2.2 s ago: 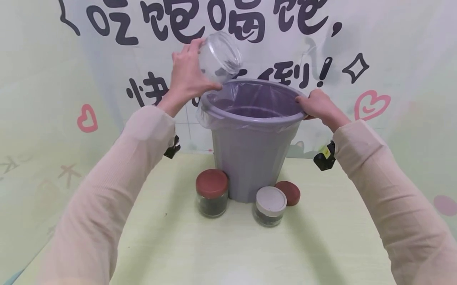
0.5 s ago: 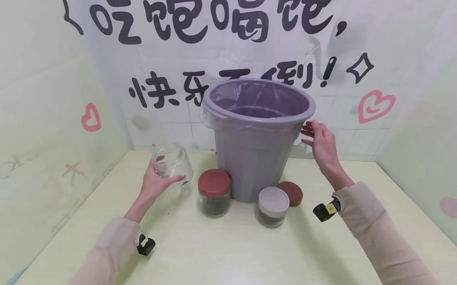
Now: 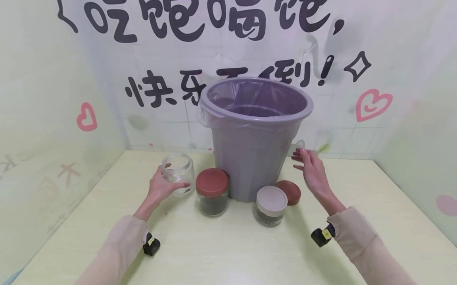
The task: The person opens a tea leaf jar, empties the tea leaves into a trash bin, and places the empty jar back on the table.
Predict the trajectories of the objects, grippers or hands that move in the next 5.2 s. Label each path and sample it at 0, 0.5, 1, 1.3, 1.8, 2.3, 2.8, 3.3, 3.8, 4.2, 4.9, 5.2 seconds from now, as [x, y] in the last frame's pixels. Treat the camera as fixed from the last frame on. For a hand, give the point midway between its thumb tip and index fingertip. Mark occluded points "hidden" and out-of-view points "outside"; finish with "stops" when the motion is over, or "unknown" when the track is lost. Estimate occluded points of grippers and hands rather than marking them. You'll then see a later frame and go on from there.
empty clear glass jar: [179, 175] [184, 174] [188, 171] [191, 170] [194, 169] [198, 167] stops
glass tea jar (beige-lidded): [269, 213] [269, 213] [269, 213] [269, 213] [268, 213] [268, 213] [268, 213] [268, 214] [267, 215] [263, 218] [258, 224] [256, 224]
beige jar lid: [271, 199] [271, 199] [271, 199] [271, 200] [271, 199] [270, 199] [270, 200] [270, 200] [269, 201] [265, 205] [260, 210] [257, 212]
left hand: [172, 173] [177, 175] [181, 173] [184, 172] [185, 172] [188, 170] [171, 150] [219, 180] [238, 205] [239, 211] [243, 217] [243, 218]
right hand: [292, 150] [281, 182] [273, 197] [268, 200] [264, 200] [263, 200] [263, 199] [263, 198] [264, 202] [261, 205] [256, 211] [253, 212]

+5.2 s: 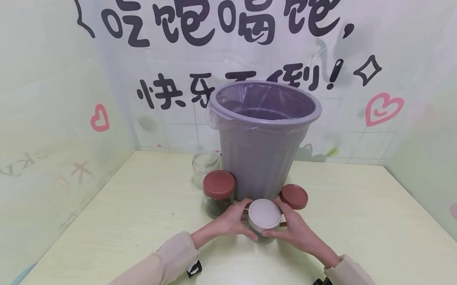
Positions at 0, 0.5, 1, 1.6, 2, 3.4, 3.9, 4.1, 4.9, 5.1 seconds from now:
right hand: [260, 214] [256, 215] [254, 214] [250, 215] stops

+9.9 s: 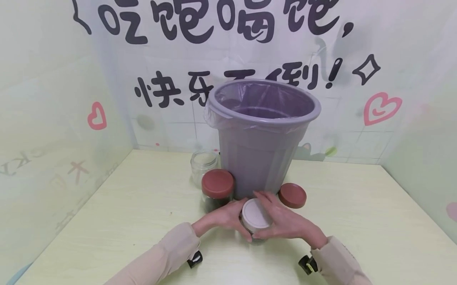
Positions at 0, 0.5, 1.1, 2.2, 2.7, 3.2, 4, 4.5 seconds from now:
glass tea jar (beige-lidded): [256, 226] [256, 227] [256, 225] [257, 223] [256, 221] [253, 219] [227, 182] [195, 142]
beige jar lid: [256, 214] [256, 213] [266, 203] [288, 220] stops
left hand: [247, 222] [247, 222] [246, 222] [249, 224] [247, 223] [245, 221] [222, 181] [190, 139]
right hand: [248, 213] [245, 215] [258, 201] [279, 220] [278, 219] [278, 214] [297, 161] [313, 121]

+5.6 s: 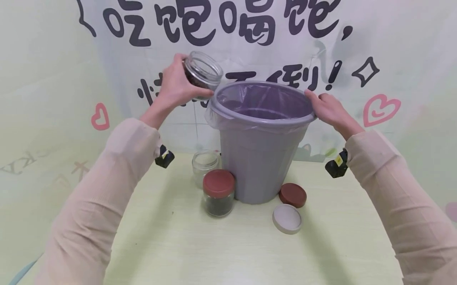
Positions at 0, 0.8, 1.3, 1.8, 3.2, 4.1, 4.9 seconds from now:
glass tea jar (beige-lidded): [201, 74] [228, 63] [236, 66] [242, 68] [247, 71] [253, 70] [258, 78]
left hand: [194, 76] [220, 64] [228, 67] [230, 63] [238, 64] [253, 64] [256, 79]
right hand: [304, 94] [293, 106] [300, 106] stops

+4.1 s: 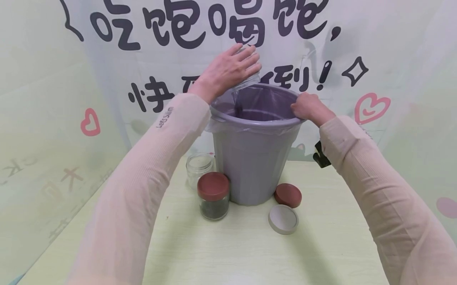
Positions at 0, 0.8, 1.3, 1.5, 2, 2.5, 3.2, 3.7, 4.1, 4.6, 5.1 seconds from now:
glass tea jar (beige-lidded): [243, 71] [248, 79] [248, 82] [247, 85] [247, 86] [241, 81] [235, 77] [217, 66] [185, 77] [171, 140] [175, 177]
left hand: [242, 66] [247, 80] [244, 87] [245, 90] [244, 91] [239, 76] [227, 79] [212, 66] [180, 78] [165, 138] [169, 176]

